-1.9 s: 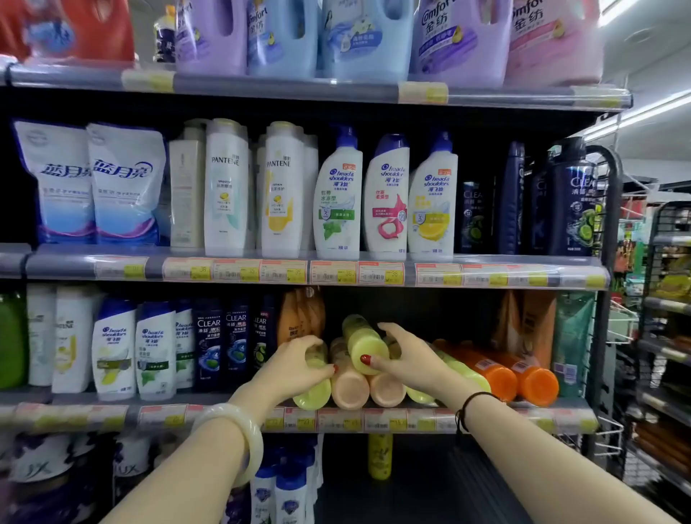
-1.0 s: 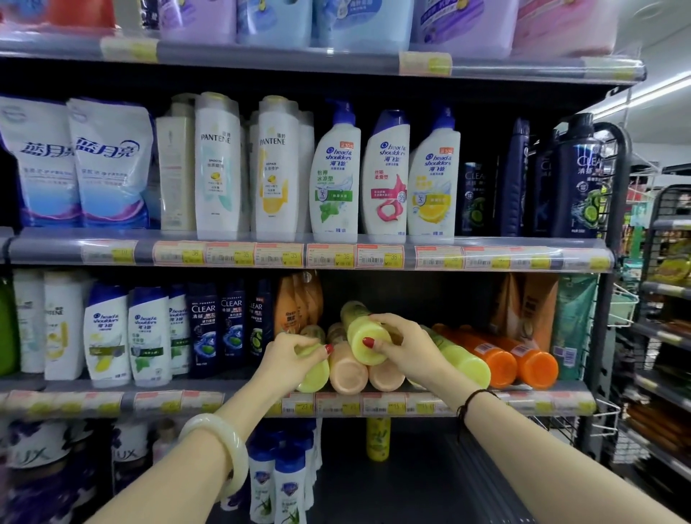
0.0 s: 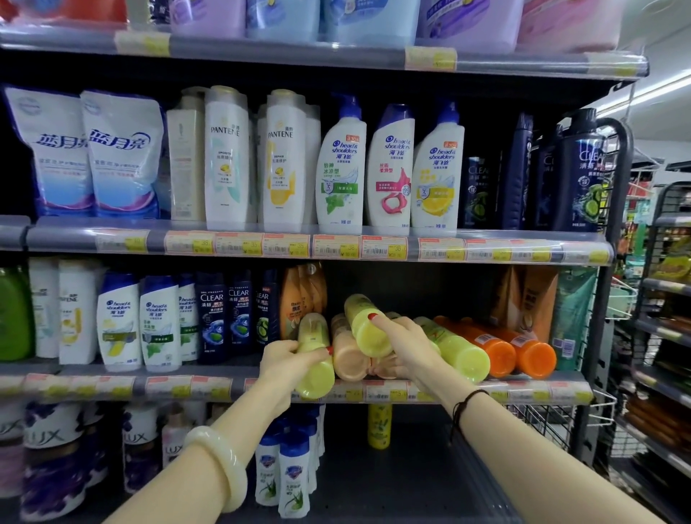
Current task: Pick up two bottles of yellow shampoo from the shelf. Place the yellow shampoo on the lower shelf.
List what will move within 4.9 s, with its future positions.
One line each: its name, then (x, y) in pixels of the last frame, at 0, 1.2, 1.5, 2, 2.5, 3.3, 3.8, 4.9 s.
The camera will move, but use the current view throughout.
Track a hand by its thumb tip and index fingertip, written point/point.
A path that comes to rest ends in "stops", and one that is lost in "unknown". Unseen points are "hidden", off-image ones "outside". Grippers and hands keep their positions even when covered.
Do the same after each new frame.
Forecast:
yellow shampoo bottle: (314, 357) (307, 361) (307, 365) (307, 385) (340, 453) (367, 458) (354, 448) (352, 447)
yellow shampoo bottle: (367, 325) (374, 328) (375, 340) (376, 377) (384, 450) (404, 457) (389, 450) (384, 445)
left hand: (330, 351)/(312, 348) (324, 371)/(305, 370) (327, 384)/(307, 376) (327, 414)/(314, 380) (351, 491)/(343, 433) (378, 494)/(362, 443) (368, 479)/(352, 439) (358, 482)/(340, 452)
right hand: (368, 316)/(379, 324) (363, 378)/(374, 345) (360, 372)/(376, 348) (357, 424)/(370, 386) (371, 504)/(377, 451) (398, 500)/(399, 458) (381, 486)/(386, 451) (389, 476)/(394, 452)

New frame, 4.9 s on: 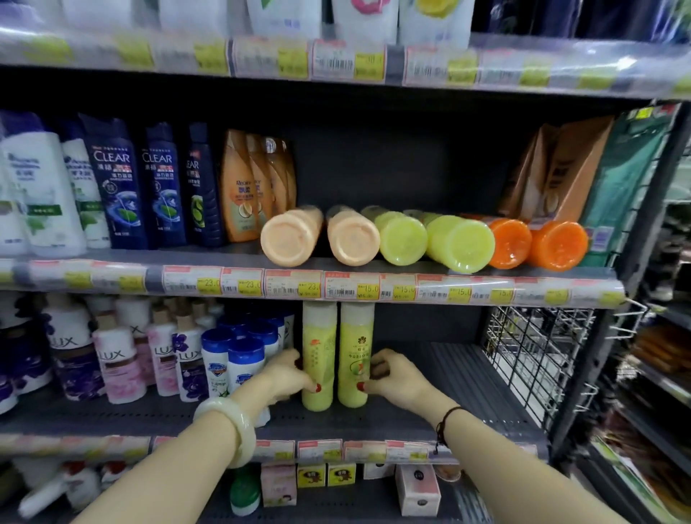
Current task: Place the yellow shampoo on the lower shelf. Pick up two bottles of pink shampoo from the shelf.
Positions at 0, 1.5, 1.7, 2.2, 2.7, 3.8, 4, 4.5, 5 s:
yellow shampoo bottle: (318, 357) (149, 281) stops
yellow shampoo bottle: (355, 354) (269, 301) stops
peach-pink shampoo bottle: (293, 234) (295, 229) (297, 232) (304, 234) (302, 233) (296, 236) (296, 237) (300, 246) (305, 272)
peach-pink shampoo bottle: (351, 234) (339, 216) (339, 217) (341, 220) (339, 220) (339, 224) (343, 223) (347, 234) (356, 261)
left hand: (321, 392)/(306, 362) (283, 239)/(292, 202) (302, 243)/(304, 201) (308, 238)/(305, 208) (306, 237)/(305, 209) (305, 263)/(290, 238) (300, 275)/(288, 237) (308, 274)/(293, 251) (313, 310)/(305, 264)
right hand: (358, 386)/(368, 362) (353, 232)/(354, 199) (354, 237)/(340, 204) (352, 237)/(342, 211) (351, 236)/(334, 209) (334, 224)/(362, 214) (332, 256)/(362, 256) (326, 281)/(353, 269) (341, 309)/(356, 279)

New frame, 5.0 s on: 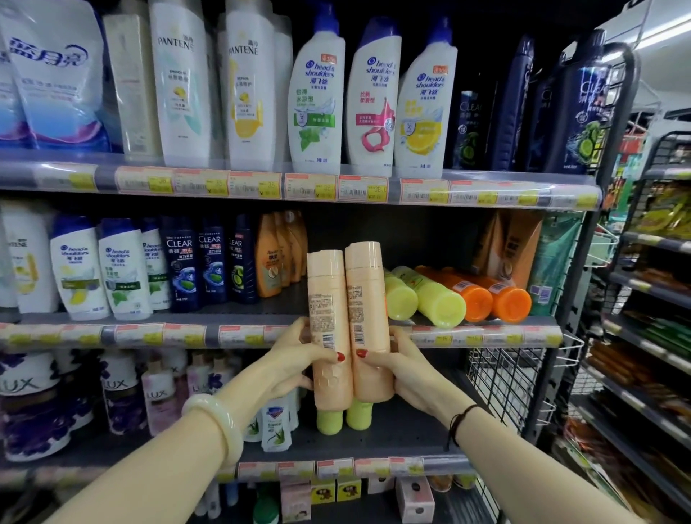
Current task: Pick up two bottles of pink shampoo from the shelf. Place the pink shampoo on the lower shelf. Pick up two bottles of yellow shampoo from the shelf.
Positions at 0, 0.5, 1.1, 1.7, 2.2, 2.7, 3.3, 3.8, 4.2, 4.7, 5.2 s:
peach-pink shampoo bottle: (329, 330) (351, 378) (410, 402) (417, 391) (414, 388) (411, 392) (405, 388) stops
peach-pink shampoo bottle: (368, 322) (391, 371) (439, 398) (436, 390) (430, 385) (429, 385) (428, 391) stops
yellow shampoo bottle: (397, 296) (397, 296) (397, 296) (397, 296) (397, 296) (397, 296) (397, 296) (392, 293) (390, 294) (387, 302) (383, 304)
yellow shampoo bottle: (431, 296) (431, 296) (431, 296) (431, 296) (431, 296) (431, 296) (431, 296) (432, 298) (427, 297) (422, 302) (419, 306)
left hand: (340, 362)/(330, 324) (366, 408)/(354, 360) (415, 431)/(397, 388) (415, 406)/(398, 374) (412, 398)/(398, 377) (406, 405)/(391, 391) (397, 402)/(386, 391) (403, 306)/(386, 292) (404, 310)/(396, 275) (403, 310)/(403, 281) (404, 287)/(390, 290)
right hand: (360, 360)/(368, 334) (385, 412)/(385, 372) (431, 438)/(428, 400) (424, 414)/(426, 386) (418, 409)/(422, 383) (418, 410)/(422, 388) (428, 396)/(428, 384) (453, 320)/(463, 304) (444, 314)/(437, 277) (434, 309)/(424, 281) (425, 284)/(432, 298)

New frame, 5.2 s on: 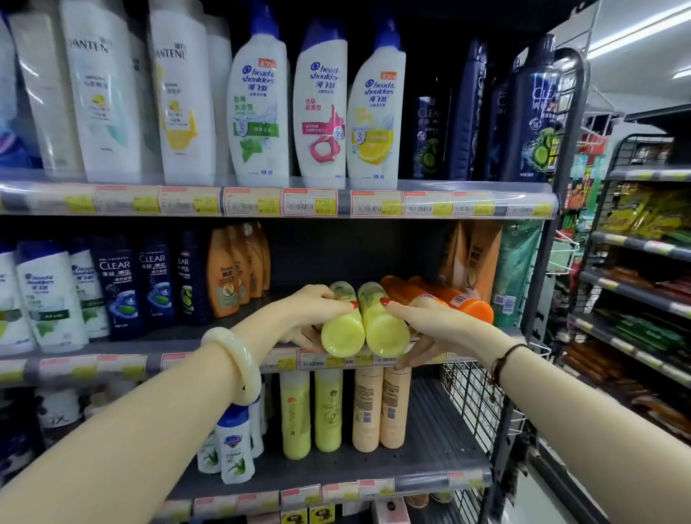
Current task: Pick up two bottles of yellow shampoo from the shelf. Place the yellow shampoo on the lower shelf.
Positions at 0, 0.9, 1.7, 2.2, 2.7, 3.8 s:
yellow shampoo bottle: (342, 321) (343, 353) (302, 427) (299, 421) stops
yellow shampoo bottle: (382, 320) (386, 355) (343, 426) (337, 421) (329, 414) (328, 416)
left hand: (358, 305)/(346, 308) (358, 384)/(336, 348) (312, 468)/(303, 410) (308, 457)/(295, 410) (304, 445)/(290, 405) (297, 461)/(286, 441)
right hand: (381, 302)/(392, 313) (372, 404)/(380, 360) (326, 471)/(335, 430) (323, 463)/(329, 427) (316, 455)/(329, 421) (329, 452)/(342, 437)

